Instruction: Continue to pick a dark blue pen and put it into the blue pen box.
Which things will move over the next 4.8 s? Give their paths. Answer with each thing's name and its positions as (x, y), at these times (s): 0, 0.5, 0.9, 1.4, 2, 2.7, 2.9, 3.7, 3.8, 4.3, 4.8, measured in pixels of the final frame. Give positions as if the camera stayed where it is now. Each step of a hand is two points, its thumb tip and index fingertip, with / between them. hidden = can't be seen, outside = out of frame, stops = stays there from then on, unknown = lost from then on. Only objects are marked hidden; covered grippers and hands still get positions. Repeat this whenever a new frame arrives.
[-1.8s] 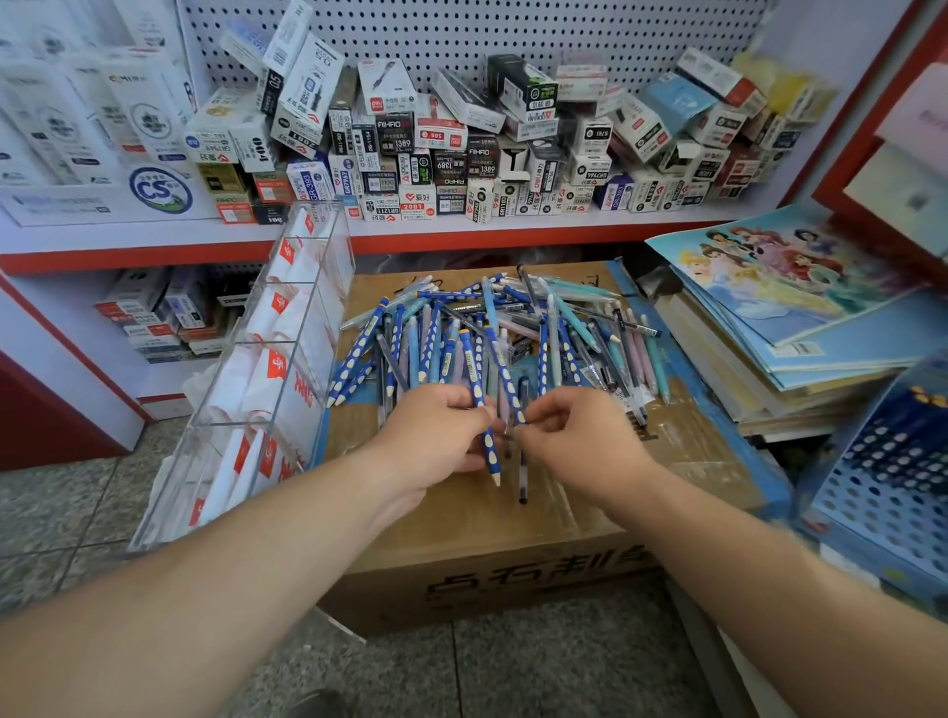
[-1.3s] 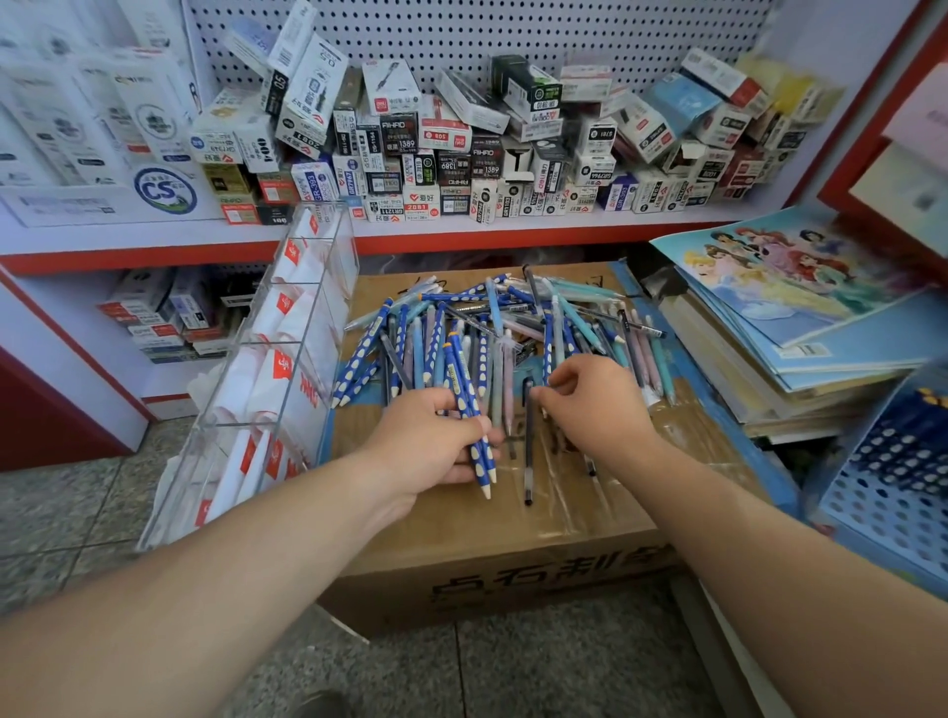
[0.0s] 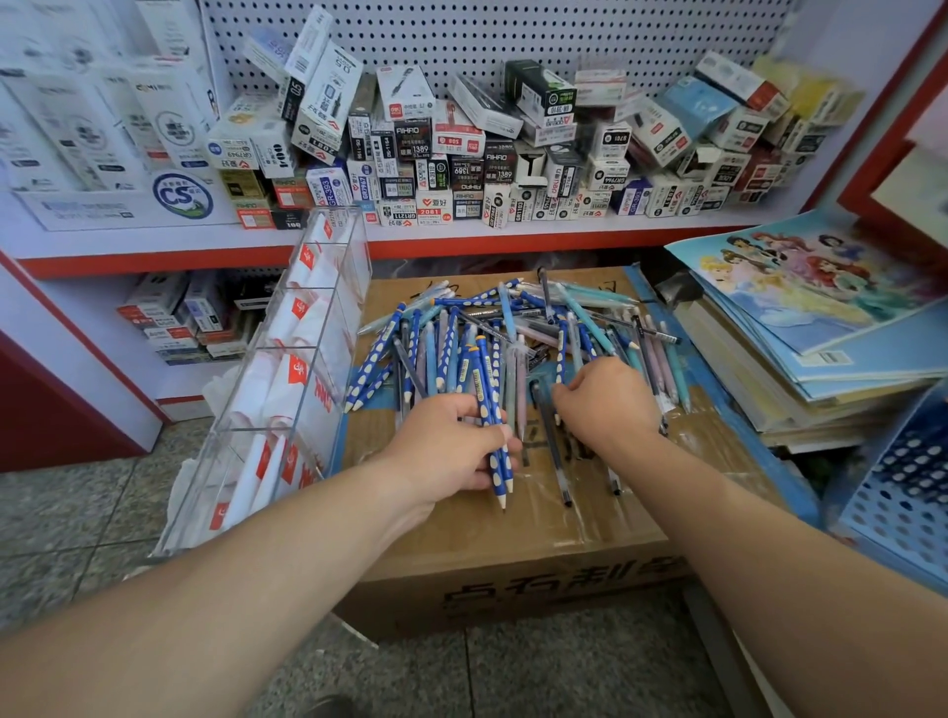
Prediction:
bunch of dark blue spotted pens: (492, 420) (495, 421) (499, 418) (511, 407) (508, 426) (500, 415) (500, 421) (356, 365) (345, 363) (337, 360) (356, 363)
dark blue spotted pen: (560, 357) (557, 358) (580, 347) (533, 387) hidden hidden hidden hidden hidden hidden hidden
dark blue spotted pen: hidden hidden hidden hidden (594, 381) (529, 407) (521, 421) hidden hidden hidden hidden
left hand: (506, 432)/(510, 425) (509, 432)/(511, 425) (514, 428)/(517, 423) (531, 418)/(527, 413) (523, 442)/(527, 425) (516, 425)/(524, 413) (519, 433)/(521, 419) (386, 388)/(386, 366) (378, 384)/(376, 357) (367, 379)/(368, 349) (386, 382)/(387, 353)
right hand: (562, 382)/(581, 410) (554, 385)/(574, 412) (572, 377)/(580, 408) (519, 440)/(533, 451) (589, 394)/(611, 416) (534, 430)/(550, 449) (524, 453)/(542, 465) (461, 382)/(470, 400) (442, 365)/(462, 386) (426, 362)/(463, 378) (438, 374)/(464, 386)

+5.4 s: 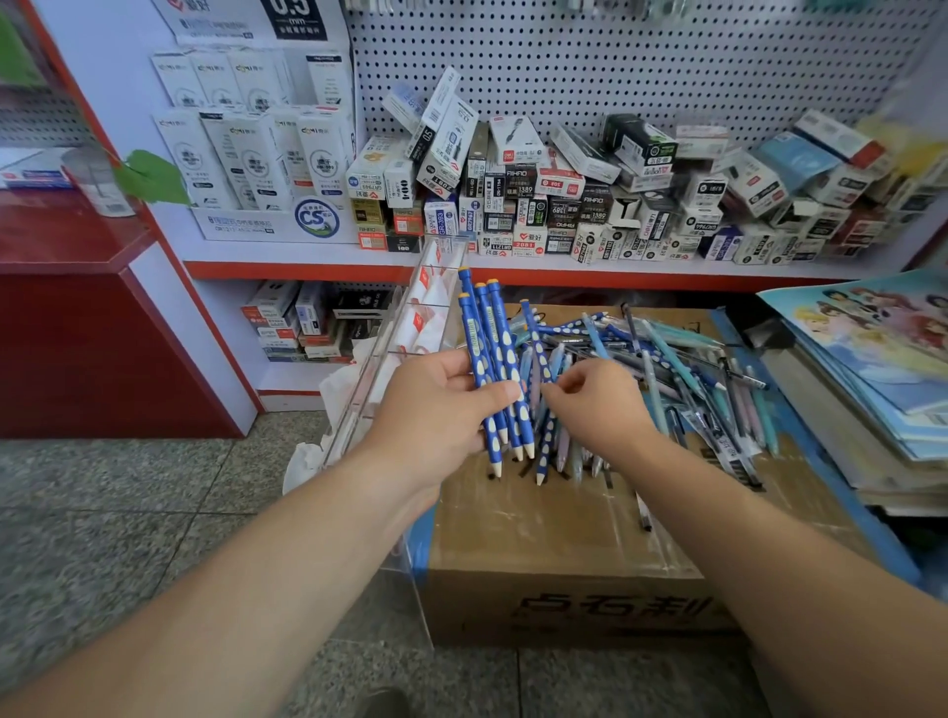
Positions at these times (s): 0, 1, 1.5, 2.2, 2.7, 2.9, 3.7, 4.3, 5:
bunch of dark blue spotted pens: (495, 373) outside outside outside outside outside outside outside outside
dark blue spotted pen: (541, 360) outside outside outside outside outside outside outside hidden
left hand: (516, 390)/(521, 365) outside outside outside outside outside outside outside outside
right hand: (552, 387)/(566, 414) outside outside outside outside outside outside outside outside

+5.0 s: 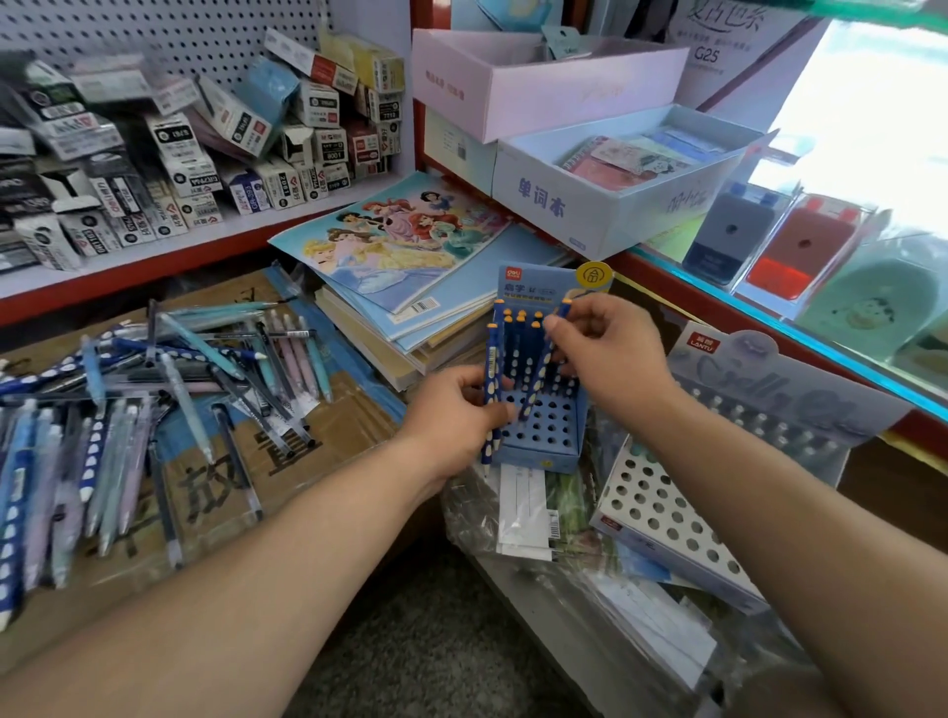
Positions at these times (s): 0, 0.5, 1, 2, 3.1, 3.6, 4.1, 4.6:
bunch of dark blue spotted pens: (493, 385) (449, 388) (450, 391) (465, 401) (476, 391) hidden hidden hidden
dark blue spotted pen: (545, 358) (510, 352) (500, 351) hidden hidden hidden hidden hidden
dark blue spotted pen: hidden hidden hidden (532, 342) (516, 363) hidden hidden hidden
dark blue spotted pen: hidden hidden hidden hidden hidden (513, 365) (546, 353) (531, 364)
left hand: (513, 409)/(515, 390) (470, 406)/(466, 386) (471, 409)/(468, 388) (490, 411)/(488, 383) (486, 405)/(482, 385) (515, 390)/(507, 370) (511, 436)/(492, 379) (506, 436)/(490, 384)
right hand: (547, 318)/(549, 323) (510, 329)/(510, 329) (502, 331)/(501, 324) (539, 306)/(536, 316) (508, 349)/(520, 346) (517, 336)/(521, 343) (549, 329)/(551, 327) (535, 336)/(540, 335)

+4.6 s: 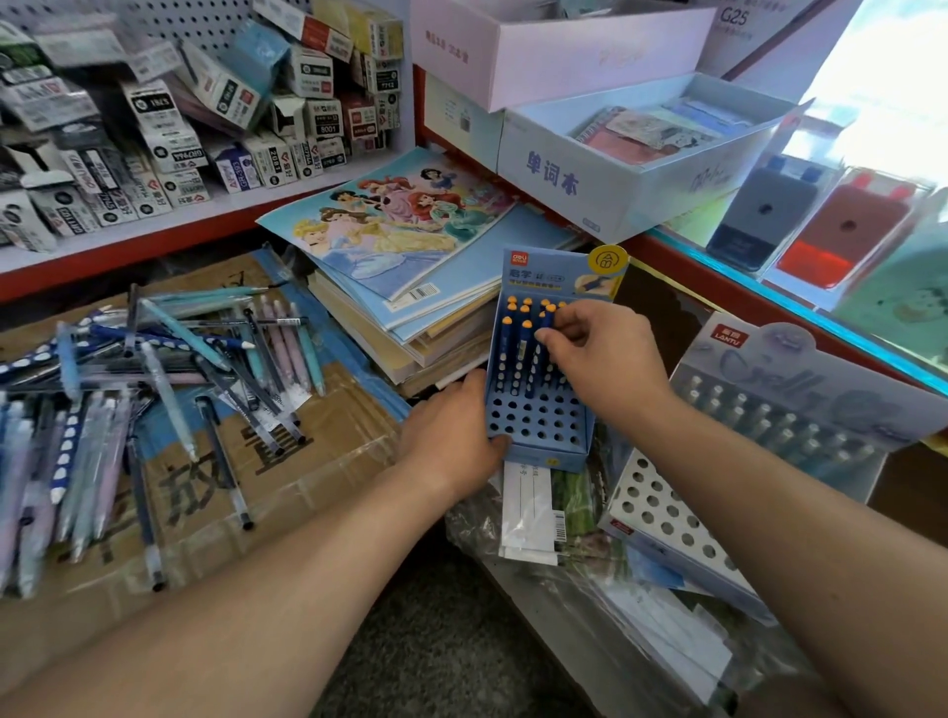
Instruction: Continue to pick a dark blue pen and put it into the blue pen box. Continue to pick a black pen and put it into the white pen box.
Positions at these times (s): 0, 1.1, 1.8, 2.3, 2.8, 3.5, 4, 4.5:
pile of assorted pens: (121, 392) (121, 392) (121, 392) (123, 399) (134, 421) (132, 429) (149, 427) (135, 423)
left hand: (510, 432)/(493, 376) (505, 433)/(491, 369) outside (42, 336)/outside (72, 352)/(54, 321) (86, 334)/(66, 300) (132, 342)/(123, 307) (81, 345)/(86, 329)
right hand: (543, 325)/(548, 325) (530, 342)/(553, 347) (162, 462)/(179, 384) (127, 317)/(148, 277) (70, 337)/(107, 308) (111, 336)/(114, 303) (155, 344)/(141, 311) (139, 330)/(161, 319)

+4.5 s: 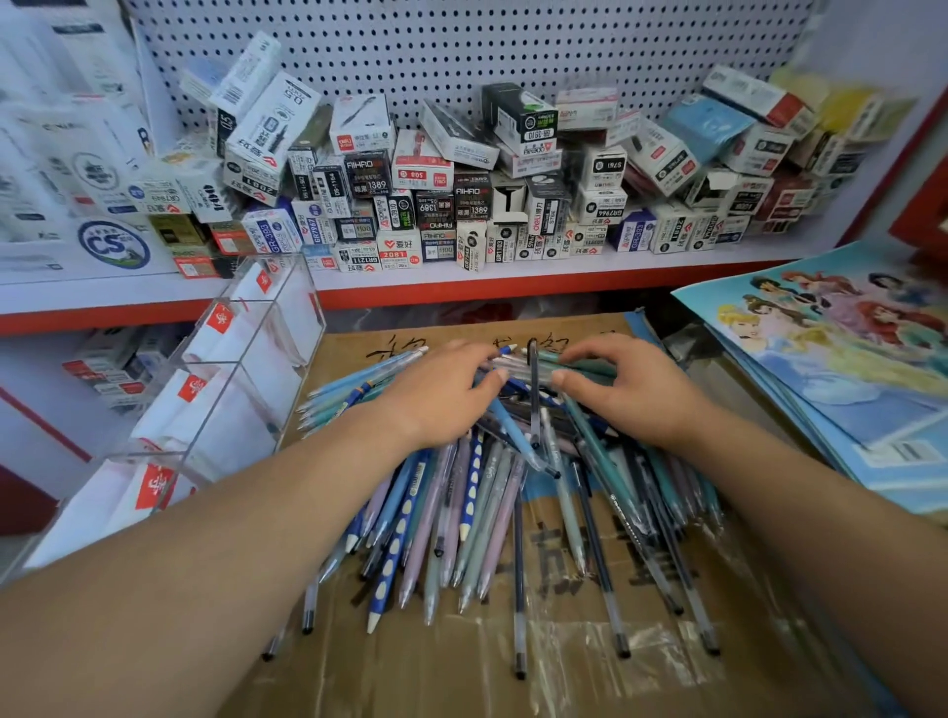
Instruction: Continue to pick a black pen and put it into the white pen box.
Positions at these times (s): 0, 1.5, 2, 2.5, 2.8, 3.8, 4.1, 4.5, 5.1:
pile of assorted pens: (504, 452) (478, 466) stops
bunch of black pens: hidden (511, 605) (532, 597) (585, 605) (537, 593) (551, 594) (538, 585) (509, 570) (518, 556)
black pen: hidden (675, 551) (675, 551) (600, 586) hidden hidden hidden hidden hidden
black pen: hidden hidden hidden hidden (654, 536) (569, 609) (552, 610) hidden hidden
black pen: hidden hidden hidden hidden hidden hidden hidden (652, 536) (556, 567)
left hand: (502, 369)/(497, 351) (519, 638)/(542, 597) (547, 634)/(562, 595) (598, 631)/(611, 611) (542, 603)/(571, 596) (567, 641)/(571, 601) (562, 642)/(548, 589) (523, 612)/(540, 587) (557, 617)/(526, 545)
right hand: (553, 374)/(559, 364) (702, 471)/(722, 474) (722, 519)/(725, 530) (597, 643)/(595, 645) (657, 566)/(671, 574) (551, 660)/(579, 671) (536, 666)/(559, 682) (651, 597)/(685, 608) (556, 640)/(574, 673)

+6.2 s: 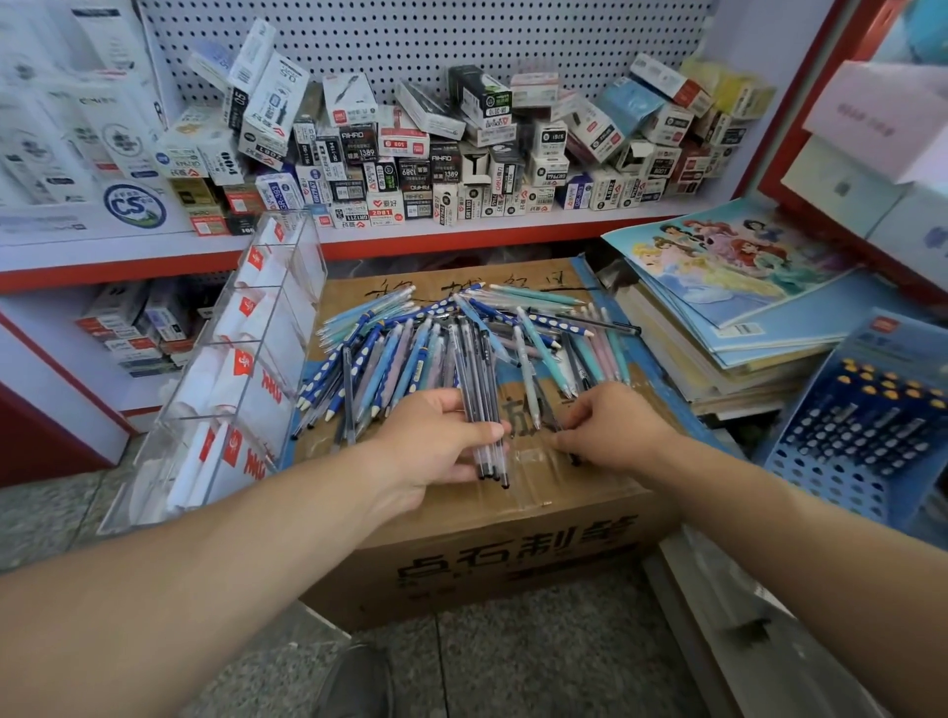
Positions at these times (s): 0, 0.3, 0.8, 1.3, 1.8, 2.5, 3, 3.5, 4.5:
bunch of black pens: (481, 404) (508, 394) outside outside outside outside outside outside outside
black pen: (560, 407) (597, 384) outside hidden outside outside outside hidden hidden
left hand: (505, 432)/(499, 407) (533, 425)/(529, 402) outside outside outside outside outside outside outside
right hand: (552, 438)/(562, 441) (606, 423)/(606, 431) outside unknown

